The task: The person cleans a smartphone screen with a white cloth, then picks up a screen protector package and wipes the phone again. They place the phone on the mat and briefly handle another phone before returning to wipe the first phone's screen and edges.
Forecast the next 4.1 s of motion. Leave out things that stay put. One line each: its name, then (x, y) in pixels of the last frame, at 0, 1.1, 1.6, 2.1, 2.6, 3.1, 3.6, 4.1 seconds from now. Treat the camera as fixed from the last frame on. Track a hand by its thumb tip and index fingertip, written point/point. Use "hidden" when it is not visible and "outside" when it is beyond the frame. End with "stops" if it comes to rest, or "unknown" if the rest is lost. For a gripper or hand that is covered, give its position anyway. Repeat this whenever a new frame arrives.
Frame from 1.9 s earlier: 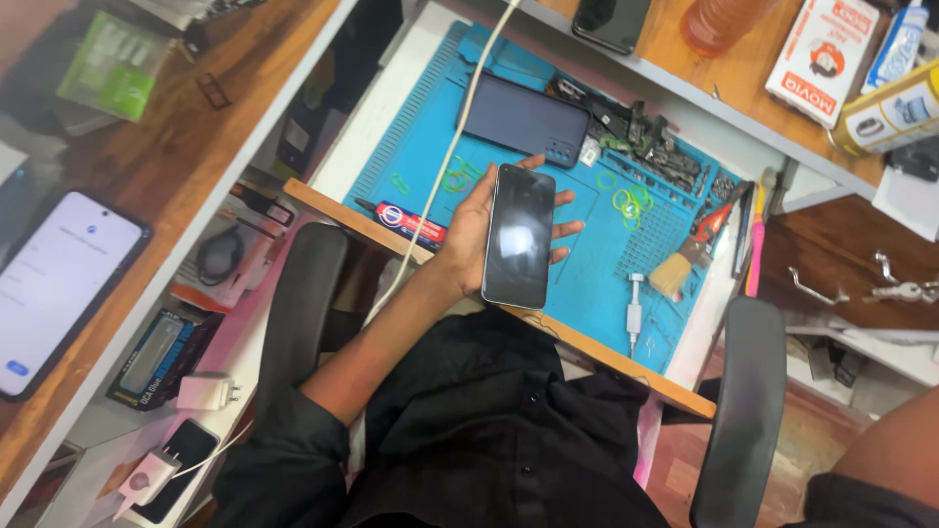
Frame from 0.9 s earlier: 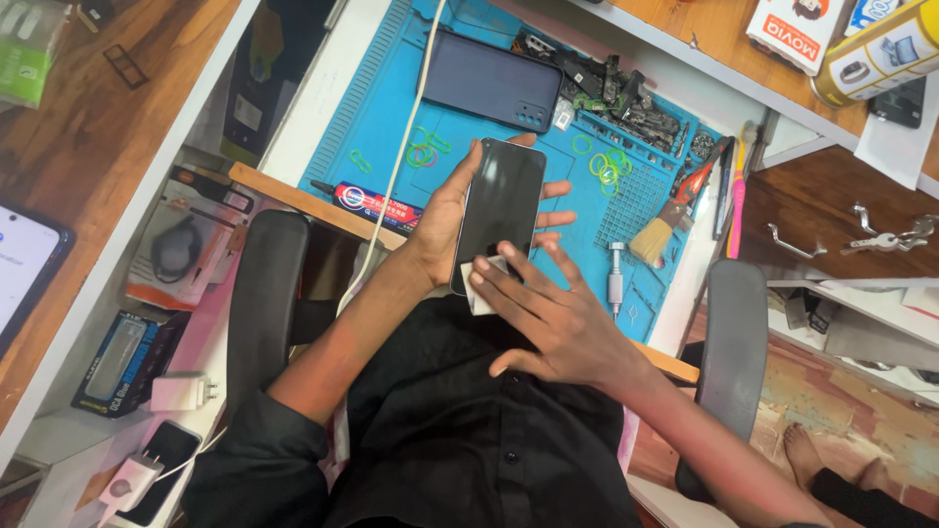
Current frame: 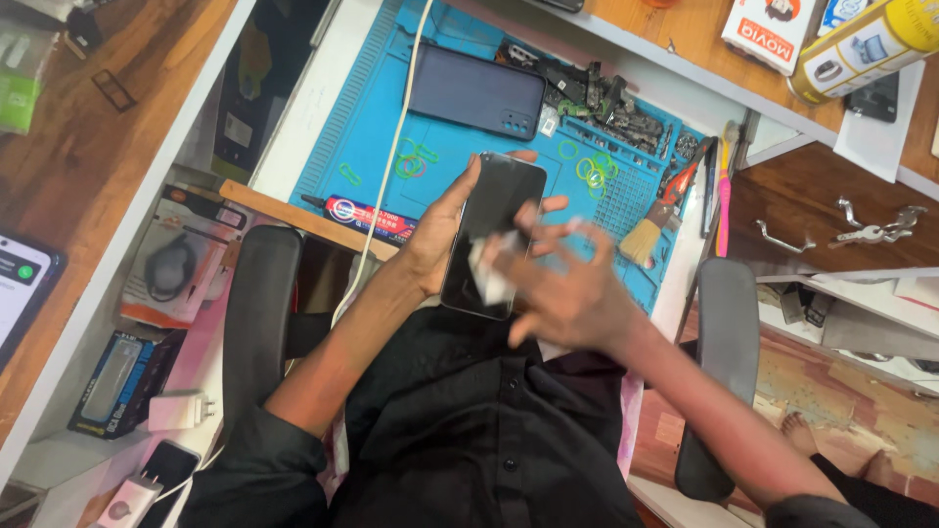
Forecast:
small white cloth: (493, 268) (498, 183) (497, 296) (567, 187) (628, 119) stops
left hand: (472, 157)/(536, 160) (473, 150)/(545, 158) (459, 148)/(523, 144) (454, 155)/(514, 150) (440, 160)/(500, 150) (443, 151)/(501, 147) unknown
right hand: (505, 331)/(490, 252) (494, 274)/(491, 180) (509, 368)/(487, 299) (582, 197)/(563, 177) (184, 292)/(124, 212) (77, 339)/outside (67, 352)/outside (28, 365)/outside

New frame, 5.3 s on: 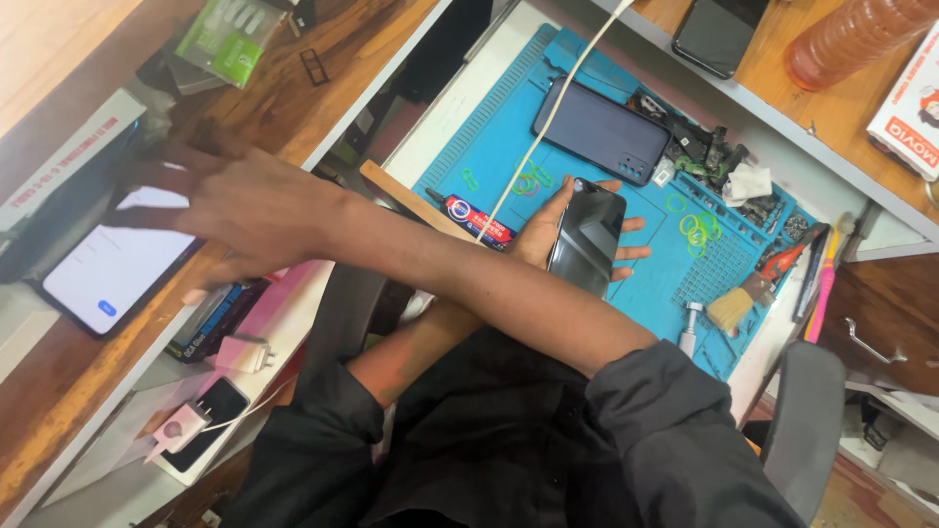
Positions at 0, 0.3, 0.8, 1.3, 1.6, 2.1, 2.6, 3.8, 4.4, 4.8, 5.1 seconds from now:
black smartphone with silver edge: hidden (585, 247) (587, 247) (584, 250) (578, 257) (577, 248) (577, 247) (585, 260) (585, 267) (590, 254) (589, 258)
small white cloth: (747, 183) (747, 183) (747, 183) (747, 183) (747, 183) (748, 185) (760, 187) (613, 209) (598, 238) (552, 287) (587, 296)
dark blue smartphone with ring on back: (125, 249) (103, 278) (134, 251) (210, 215) stops
right hand: (197, 307)/(98, 224) (197, 255)/(163, 219) (182, 264)/(130, 196) (176, 250)/(173, 188) (536, 142)/(537, 129) (756, 201)/(776, 179) (775, 195)/(755, 185) (610, 247)/(608, 208) (575, 329)/(593, 243) (549, 392)/(550, 291) (575, 389)/(585, 294)

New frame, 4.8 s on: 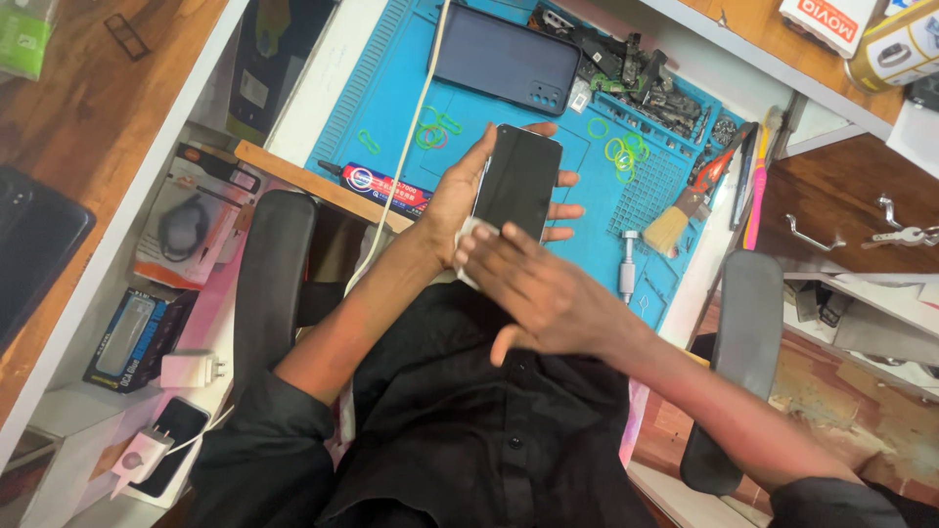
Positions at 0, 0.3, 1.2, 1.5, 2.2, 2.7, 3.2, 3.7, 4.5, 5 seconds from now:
black smartphone with silver edge: (511, 202) (510, 207) (507, 221) (504, 227) (502, 222) (504, 202) (512, 212) (509, 213) (508, 203) (499, 200)
small white cloth: (472, 246) (509, 249) (544, 167) (512, 153) (503, 160) (502, 271) (495, 237) (488, 217) (508, 262) (503, 272)
left hand: (486, 123)/(553, 132) (486, 124)/(554, 128) (499, 131)/(563, 140) (478, 124)/(556, 153) (474, 125)/(545, 134) (468, 121)/(538, 115) (479, 128)/(555, 128) (478, 131)/(552, 133) (476, 123)/(545, 118) (457, 119)/(526, 108)
right hand: (488, 355)/(471, 251) (513, 347)/(507, 248) (521, 280)/(538, 177) (499, 264)/(509, 149) (491, 278)/(498, 168) (501, 365)/(494, 272) (501, 335)/(500, 236) (490, 325)/(485, 222) (514, 300)/(503, 254) (532, 290)/(509, 269)

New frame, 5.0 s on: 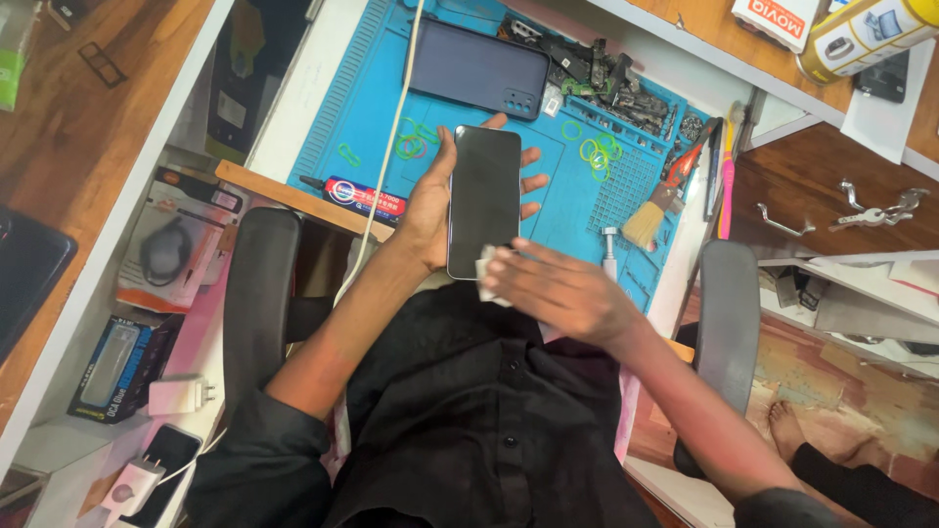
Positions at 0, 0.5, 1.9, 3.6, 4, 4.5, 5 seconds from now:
black smartphone with silver edge: (484, 204) (480, 195) (527, 195) (543, 196) stops
small white cloth: (491, 274) (663, 121) (681, 124) stops
white screen protector sleeve: (877, 116) (877, 116) (877, 116) hidden (774, 283) (772, 327) (733, 296)
left hand: (439, 127)/(505, 114) (423, 124)/(486, 100) (485, 220)/(479, 122) (611, 290)/(606, 281) (656, 307)/(674, 240) (633, 376)/(656, 348) (608, 344)/(628, 315)
right hand: (521, 289)/(497, 270) (647, 160)/(644, 116) (564, 253)/(574, 136) unknown

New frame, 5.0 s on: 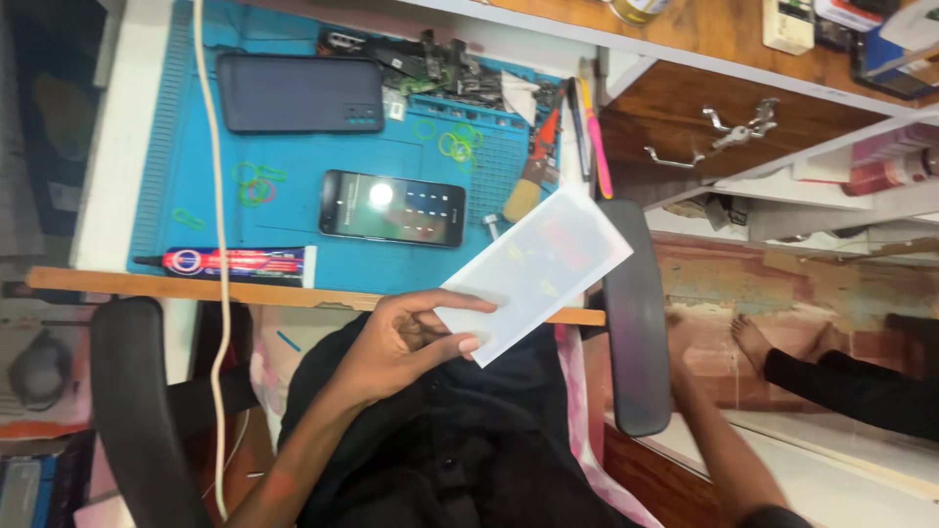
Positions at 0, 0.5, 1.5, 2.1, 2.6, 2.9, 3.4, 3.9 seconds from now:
white screen protector sleeve: (534, 276) (527, 286) (510, 245) (522, 303) (534, 346) (525, 353) (512, 358) (503, 357)
screen protector with black printed backing: hidden hidden hidden (533, 268) (529, 312) (520, 323) (499, 317) (490, 319)
left hand: (471, 343)/(485, 308) (473, 341)/(489, 308) (460, 308)/(420, 224) (469, 372)/(443, 227) (467, 261)/(474, 269) (455, 280)/(464, 285) (432, 277)/(439, 278) (436, 279)/(444, 277)
right hand: (693, 265)/(690, 263) (715, 272)/(703, 275) (533, 244)/(533, 219) (531, 293)/(526, 264) (540, 331)/(528, 302) (534, 342)/(520, 316) (532, 355)/(511, 321) (524, 354)/(507, 325)

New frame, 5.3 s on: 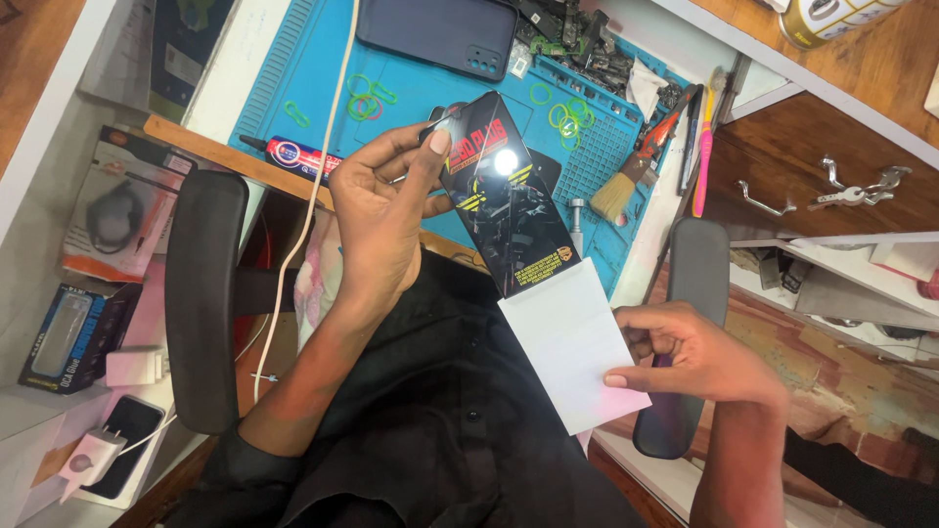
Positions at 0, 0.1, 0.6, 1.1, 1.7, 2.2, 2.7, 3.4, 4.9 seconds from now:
white screen protector sleeve: (574, 346) (574, 348) (576, 352) (577, 370) (584, 346) (591, 334) (596, 328) (727, 260) (876, 21)
screen protector with black printed backing: (503, 198) (504, 198) (516, 210) (565, 310) (583, 312) (586, 306) hidden hidden hidden
left hand: (439, 140)/(447, 126) (441, 140)/(449, 128) (453, 153)/(457, 140) (522, 258)/(528, 251) (551, 287)/(552, 230) (559, 296)/(555, 228) (556, 296)/(554, 246) (514, 221)/(518, 187) (377, 153)/(383, 115)
right hand: (613, 385)/(590, 342) (612, 381)/(590, 341) (601, 357)/(582, 328) (593, 348)/(594, 338) (604, 317)/(598, 308) (599, 293)/(592, 288) (592, 282)/(584, 277) (775, 221)/(768, 220) (728, 129)/(825, 49)

